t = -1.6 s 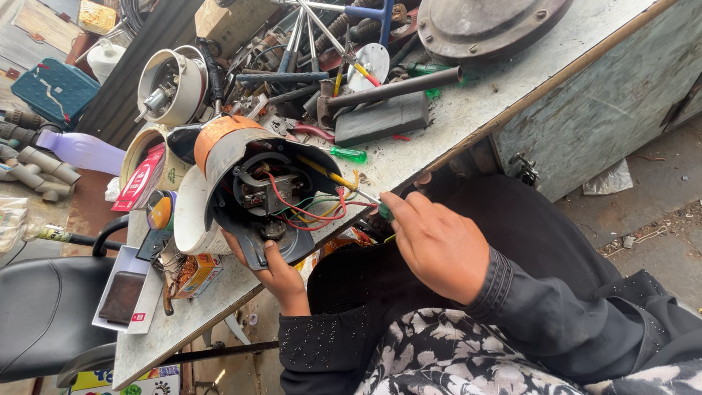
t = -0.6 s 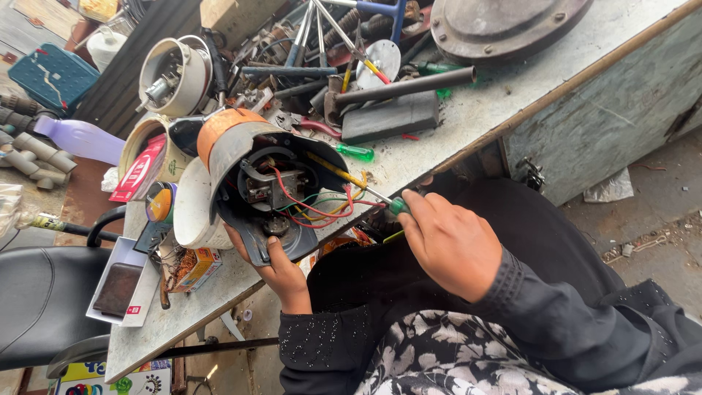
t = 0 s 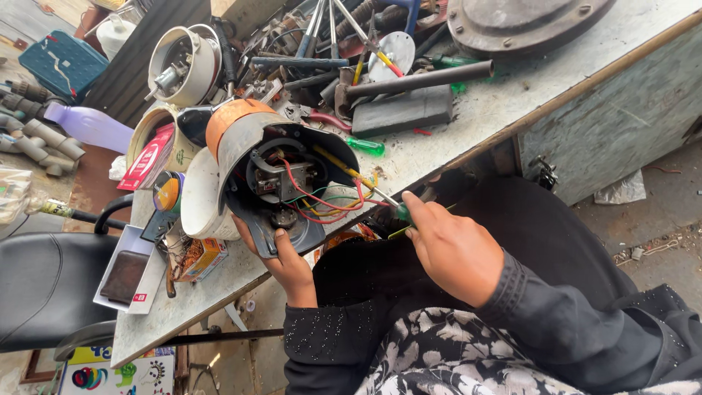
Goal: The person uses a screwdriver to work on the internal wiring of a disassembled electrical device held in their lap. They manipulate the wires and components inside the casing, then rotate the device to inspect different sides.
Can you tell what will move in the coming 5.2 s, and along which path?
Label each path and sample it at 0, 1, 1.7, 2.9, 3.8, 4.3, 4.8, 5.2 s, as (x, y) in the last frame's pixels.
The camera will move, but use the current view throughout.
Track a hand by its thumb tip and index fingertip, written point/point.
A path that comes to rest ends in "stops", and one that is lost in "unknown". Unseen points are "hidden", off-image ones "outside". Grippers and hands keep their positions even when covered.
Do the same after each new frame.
green-handled screwdriver with yellow-sleeved shaft: (377, 191) (385, 192) (357, 232) (382, 179) (389, 180) stops
grey and orange mixer grinder body: (279, 173) (272, 174) (254, 174) (281, 165) stops
right hand: (408, 233)/(404, 190) (444, 239)/(432, 194) (420, 273)/(400, 228) (412, 213)/(394, 184) (421, 218)/(403, 185) (426, 226)/(409, 184) stops

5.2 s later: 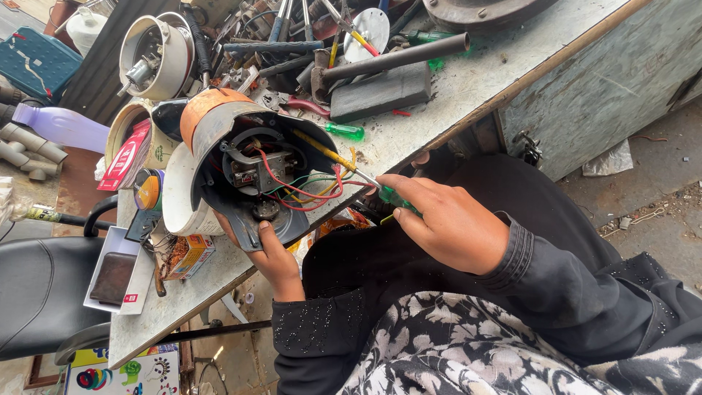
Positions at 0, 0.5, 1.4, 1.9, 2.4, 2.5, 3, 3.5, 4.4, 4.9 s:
green-handled screwdriver with yellow-sleeved shaft: (361, 174) (359, 175) (358, 176) (359, 170) (361, 168) (357, 171) (346, 176) (346, 168) stops
left hand: (265, 225)/(217, 204) (263, 222)/(218, 204) (263, 224)/(219, 205) (264, 224)/(220, 205) (341, 248)/(333, 226) (350, 232)/(363, 207) (354, 185)/(368, 170) (366, 187)/(380, 166) (368, 191)/(373, 158) (361, 191)/(367, 157)
right hand: (400, 214)/(380, 176) (397, 213)/(380, 176) (398, 211)/(375, 175) (397, 211)/(380, 175) (404, 211)/(385, 181) (402, 220)/(379, 190) (382, 224)/(387, 168) (390, 219)/(389, 183) (394, 215)/(389, 167) (395, 221)/(385, 177)

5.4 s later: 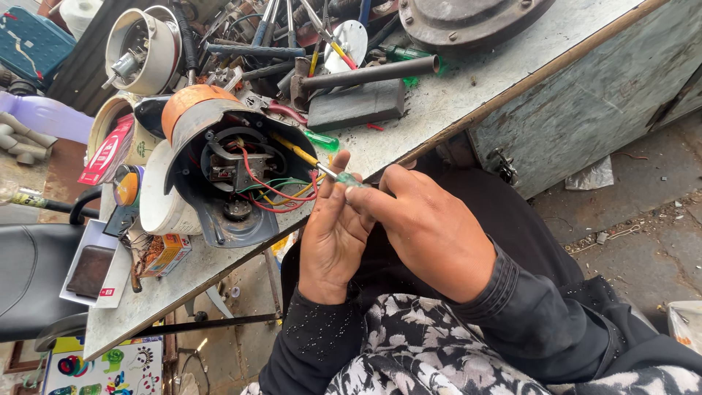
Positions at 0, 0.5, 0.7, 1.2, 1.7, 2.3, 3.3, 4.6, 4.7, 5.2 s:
green-handled screwdriver with yellow-sleeved shaft: (326, 170) (326, 171) (330, 168) (329, 166) (332, 168) (333, 171) (333, 176) (335, 176) stops
right hand: (380, 220)/(352, 189) (372, 231)/(356, 195) (369, 218)/(369, 176) (365, 222)/(376, 166) (370, 228)/(371, 178) (368, 220)/(362, 179) (375, 229)/(363, 192) (371, 222)/(355, 189) stops

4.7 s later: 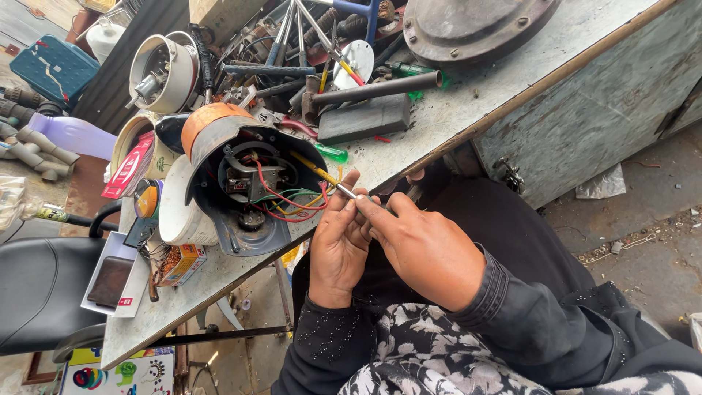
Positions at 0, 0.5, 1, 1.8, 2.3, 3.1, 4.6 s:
right hand: (376, 233)/(362, 198) (375, 234)/(363, 202) (386, 239)/(361, 201) (378, 238)/(363, 202) (380, 238)/(359, 203) (370, 223)/(374, 190) (389, 221)/(389, 194)

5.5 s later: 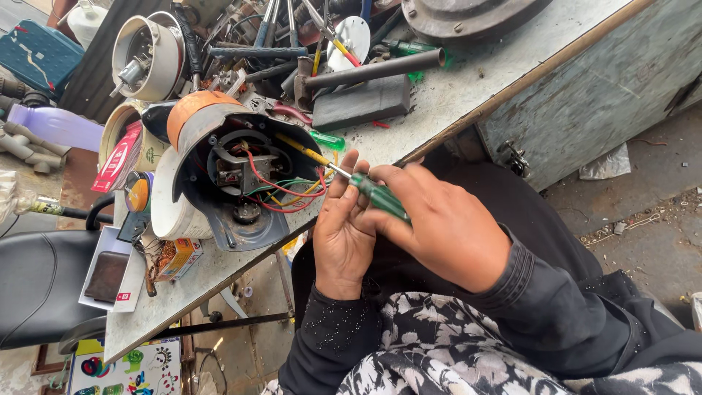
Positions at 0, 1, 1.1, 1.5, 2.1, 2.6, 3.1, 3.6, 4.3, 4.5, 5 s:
green-handled screwdriver with yellow-sleeved shaft: (339, 171) (347, 176) (346, 177) (351, 163) (362, 193) (359, 184) (324, 161) (299, 158) (258, 149) (245, 155) (262, 154)
grey and orange mixer grinder body: (238, 167) (238, 167) (238, 167) (238, 167) (219, 168) (207, 178) (210, 177) (181, 192) (208, 184) (208, 181) (224, 172)
left hand: (349, 188)/(351, 154) (352, 203)/(356, 173) (334, 209)/(335, 181) (295, 179)/(250, 151) (304, 169)/(236, 139) (270, 199)/(241, 182) (263, 208)/(258, 202) (238, 261)/(220, 242) (172, 244)/(149, 228) (178, 241)/(157, 225) (198, 250)/(156, 235)
right hand: (372, 224)/(376, 176) (386, 217)/(371, 178) (401, 219)/(382, 174) (442, 221)/(423, 160) (442, 228)/(411, 189) (429, 213)/(400, 175) (389, 198)/(366, 158) (365, 208)/(338, 177) (328, 181)/(301, 164) (310, 192)/(291, 170) (278, 192)/(278, 164)

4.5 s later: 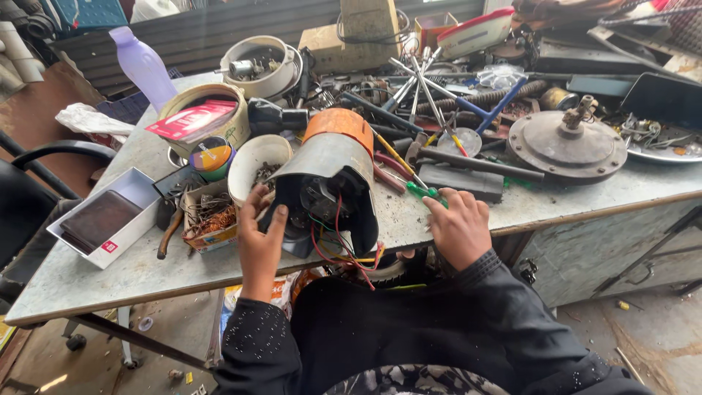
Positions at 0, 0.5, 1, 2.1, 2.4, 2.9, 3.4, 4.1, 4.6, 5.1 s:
grey and orange mixer grinder body: (327, 176) (349, 176) (350, 181) (407, 190) (406, 189) (405, 187) (408, 194) (409, 200) (405, 191) (392, 190)
left hand: (285, 209)/(264, 188) (312, 223)/(286, 193) (313, 227)/(295, 192) (341, 169)/(314, 146) (361, 145)/(336, 126) (360, 143)/(334, 120) (357, 168)/(328, 140) (340, 159)/(304, 136) (345, 137)/(300, 118) (334, 123)/(296, 106)
right hand: (432, 218)/(427, 197) (396, 209)/(397, 190) (403, 211)/(402, 195) (455, 234)/(455, 216) (453, 236)/(453, 219) (454, 242)/(456, 222) (464, 235)/(464, 218) (480, 237)/(477, 218) (463, 246)/(467, 227) (468, 243)/(475, 215)

